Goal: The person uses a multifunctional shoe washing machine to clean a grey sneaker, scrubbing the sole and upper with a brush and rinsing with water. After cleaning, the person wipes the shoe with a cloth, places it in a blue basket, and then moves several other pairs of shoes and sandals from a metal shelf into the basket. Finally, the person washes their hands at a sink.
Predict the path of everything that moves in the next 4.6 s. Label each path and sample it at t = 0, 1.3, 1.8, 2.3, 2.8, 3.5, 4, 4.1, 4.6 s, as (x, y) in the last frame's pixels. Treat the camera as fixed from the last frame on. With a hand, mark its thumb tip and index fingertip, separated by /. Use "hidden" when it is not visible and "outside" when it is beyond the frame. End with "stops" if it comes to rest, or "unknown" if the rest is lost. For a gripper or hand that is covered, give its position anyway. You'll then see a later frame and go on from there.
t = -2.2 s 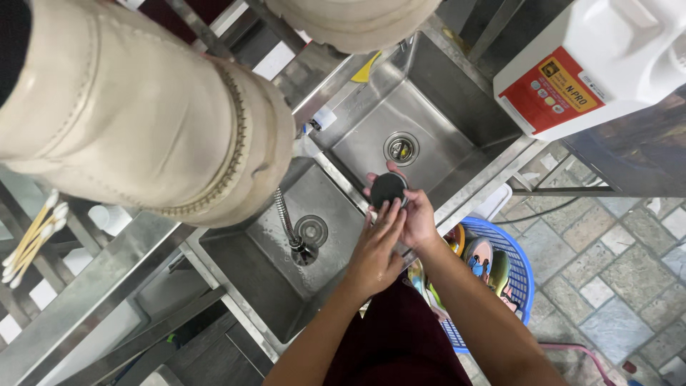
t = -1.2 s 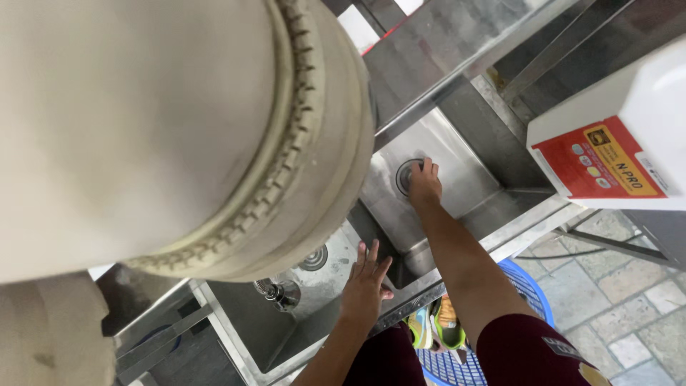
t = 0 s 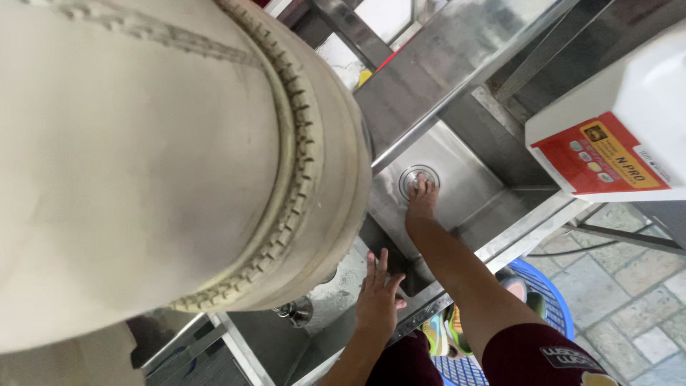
slim flexible metal faucet hose: hidden (420, 148) (386, 187) (387, 175) (347, 172) hidden hidden hidden hidden
left hand: (404, 302)/(403, 275) (406, 303)/(403, 280) (368, 245)/(385, 247) (364, 231)/(376, 229) (354, 206)/(358, 195) (355, 230)/(344, 210) (327, 237)/(334, 222) (323, 239)/(330, 224) (323, 244)/(331, 228)
right hand: (410, 200)/(412, 179) (423, 152)/(433, 149) (393, 258)/(390, 258) (376, 243)/(377, 238) (359, 212)/(356, 191) (346, 174)/(341, 167) (329, 181)/(325, 174) stops

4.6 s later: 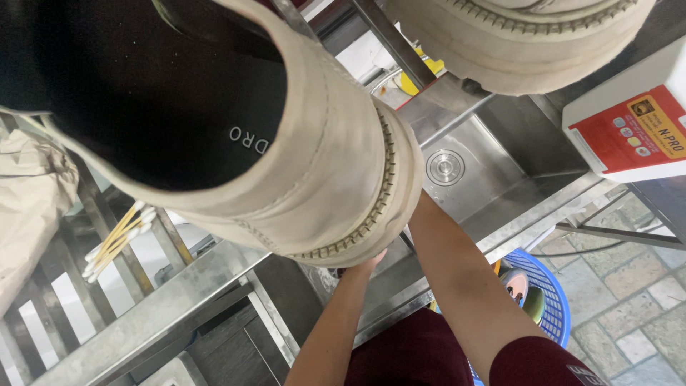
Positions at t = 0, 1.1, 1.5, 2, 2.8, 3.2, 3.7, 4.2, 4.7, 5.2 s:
right hand: (370, 148)/(366, 143) (364, 144)/(360, 141) (364, 145)/(359, 141) (363, 144)/(359, 141) (366, 143)/(362, 140) (371, 143)/(366, 141) (375, 141)/(371, 140) (371, 243)/(369, 238) (357, 256)/(352, 256) (354, 259)/(358, 260)

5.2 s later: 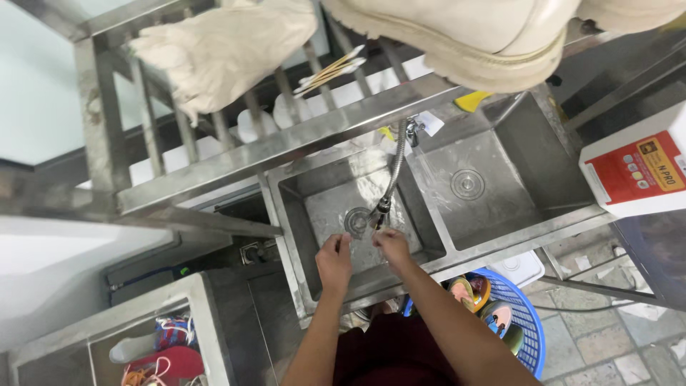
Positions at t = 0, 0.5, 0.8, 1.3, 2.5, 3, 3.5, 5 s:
left hand: (347, 238)/(345, 234) (302, 304)/(297, 287) (312, 299)/(311, 294) (309, 288)/(306, 281) outside outside outside outside
right hand: (375, 235)/(379, 236) (397, 232)/(401, 230) (408, 214)/(407, 210) (420, 158)/(418, 156) (292, 324)/(289, 313) outside outside/(215, 378) (215, 355)/(191, 353)

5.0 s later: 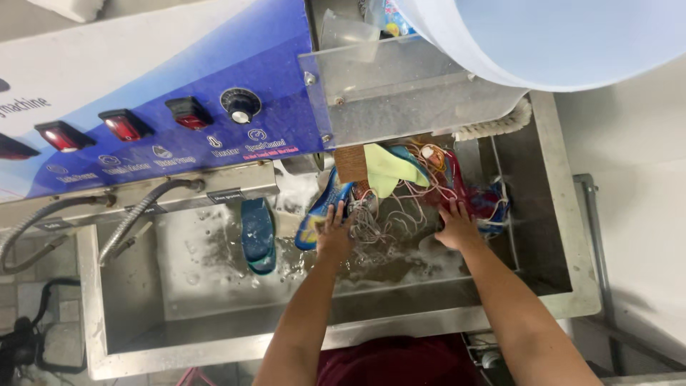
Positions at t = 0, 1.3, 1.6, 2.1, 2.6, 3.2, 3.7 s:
light green insole: (391, 168) (396, 200) (397, 236) (376, 239) stops
red insole: (454, 188) (462, 262) (468, 256) (462, 250) stops
blue and yellow insole: (318, 218) (313, 227) (313, 227) (293, 250) (280, 247) stops
second blue and yellow insole: (341, 202) (312, 271) stops
tangled bunch of shoelaces: (394, 209) (414, 201) (398, 212) stops
white sponge block: hidden hidden outside outside (286, 27) (345, 225) hidden
left hand: (352, 239)/(355, 212) (379, 197)/(394, 171) (381, 218)/(380, 208) (303, 253)/(297, 242) (219, 291)/(217, 276) (136, 327)/(134, 310) (158, 327)/(157, 310)
right hand: (436, 236)/(439, 204) (437, 254)/(453, 218) (439, 240)/(458, 210) (350, 201)/(355, 197) (251, 109)/(268, 83) (328, 230)/(339, 216) (315, 243)/(328, 239)

